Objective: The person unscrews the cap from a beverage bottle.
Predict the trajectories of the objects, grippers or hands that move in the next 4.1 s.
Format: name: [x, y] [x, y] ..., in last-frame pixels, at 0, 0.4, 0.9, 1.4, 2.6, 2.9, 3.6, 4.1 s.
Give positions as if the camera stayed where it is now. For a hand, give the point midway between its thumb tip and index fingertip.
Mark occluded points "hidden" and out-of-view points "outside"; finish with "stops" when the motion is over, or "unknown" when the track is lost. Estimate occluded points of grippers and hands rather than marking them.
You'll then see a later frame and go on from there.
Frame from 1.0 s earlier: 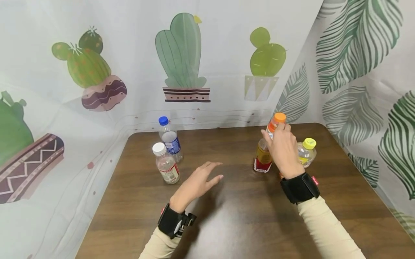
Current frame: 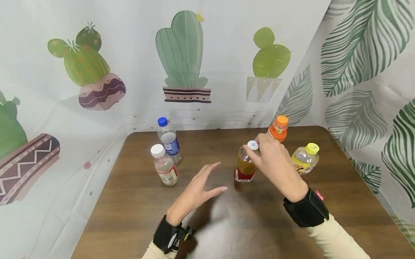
amber tea bottle with red label: [246, 165] [225, 192] [220, 188] stops
white bottle cap with printed top: [253, 145] [232, 168] [232, 169] [230, 169] [234, 167] [235, 170] [233, 173] [235, 170]
left hand: [220, 175] [226, 184] stops
right hand: [249, 147] [226, 171] [229, 173] [227, 172] [231, 169] [233, 171] [226, 174] [234, 174]

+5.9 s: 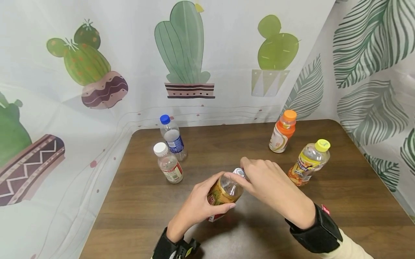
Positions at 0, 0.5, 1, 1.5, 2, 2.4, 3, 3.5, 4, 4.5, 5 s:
amber tea bottle with red label: [224, 194] [224, 195] [224, 196] [224, 195] [226, 195] [226, 193] [227, 190] [230, 191] [239, 197] [237, 197] [256, 196]
white bottle cap with printed top: [239, 173] [239, 173] [248, 171] [285, 205] [288, 228] [290, 230] [293, 232] stops
right hand: [235, 177] [233, 177] [240, 174] [276, 206] [281, 229] [283, 231] [285, 233] [277, 210] [236, 185] [230, 187] [251, 184]

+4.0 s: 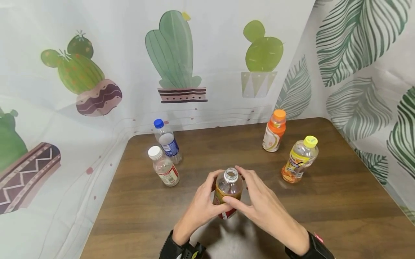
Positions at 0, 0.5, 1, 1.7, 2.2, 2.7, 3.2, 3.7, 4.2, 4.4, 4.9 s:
amber tea bottle with red label: [228, 191] [225, 191] [240, 190] [277, 193] [280, 192] [263, 191] stops
clear bottle with yellow label: [299, 160] [299, 160] [299, 160] [299, 160] [299, 160] [299, 160] [297, 158] [295, 156] [275, 148] [263, 154] [231, 181]
yellow bottle cap: [311, 142] [311, 142] [311, 142] [311, 142] [311, 142] [311, 142] [310, 142] [310, 139] [296, 132] [281, 138] [246, 163]
left hand: [228, 186] [229, 186] [229, 189] [227, 190] [227, 189] [225, 188] [222, 188] [220, 187] [217, 186] [217, 187] [220, 187]
right hand: [228, 183] [222, 185] [243, 182] [287, 182] [288, 183] [323, 155] [304, 140] [302, 138] [288, 134] [273, 140] [239, 167]

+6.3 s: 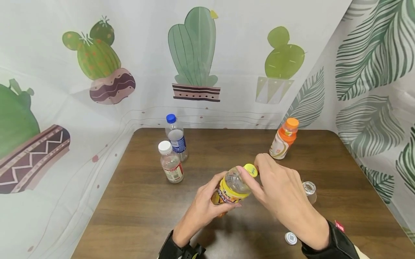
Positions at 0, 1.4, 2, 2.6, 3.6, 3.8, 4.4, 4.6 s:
right hand: [246, 173] [244, 177] [252, 170] [249, 176] [246, 177] [246, 177] [252, 181] [251, 178]

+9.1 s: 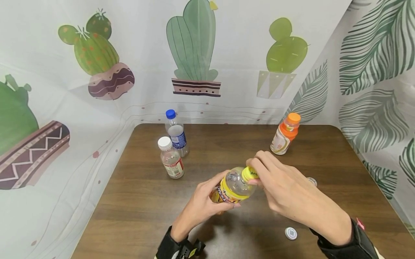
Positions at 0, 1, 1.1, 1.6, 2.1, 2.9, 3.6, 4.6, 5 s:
yellow bottle cap: [250, 173] [250, 170] [250, 170] [248, 169] [250, 174] [258, 174] [260, 175] [258, 177] [288, 167]
right hand: [245, 175] [247, 178] [247, 177] [244, 176] [244, 176] [257, 182] [255, 179] [256, 180] [279, 168]

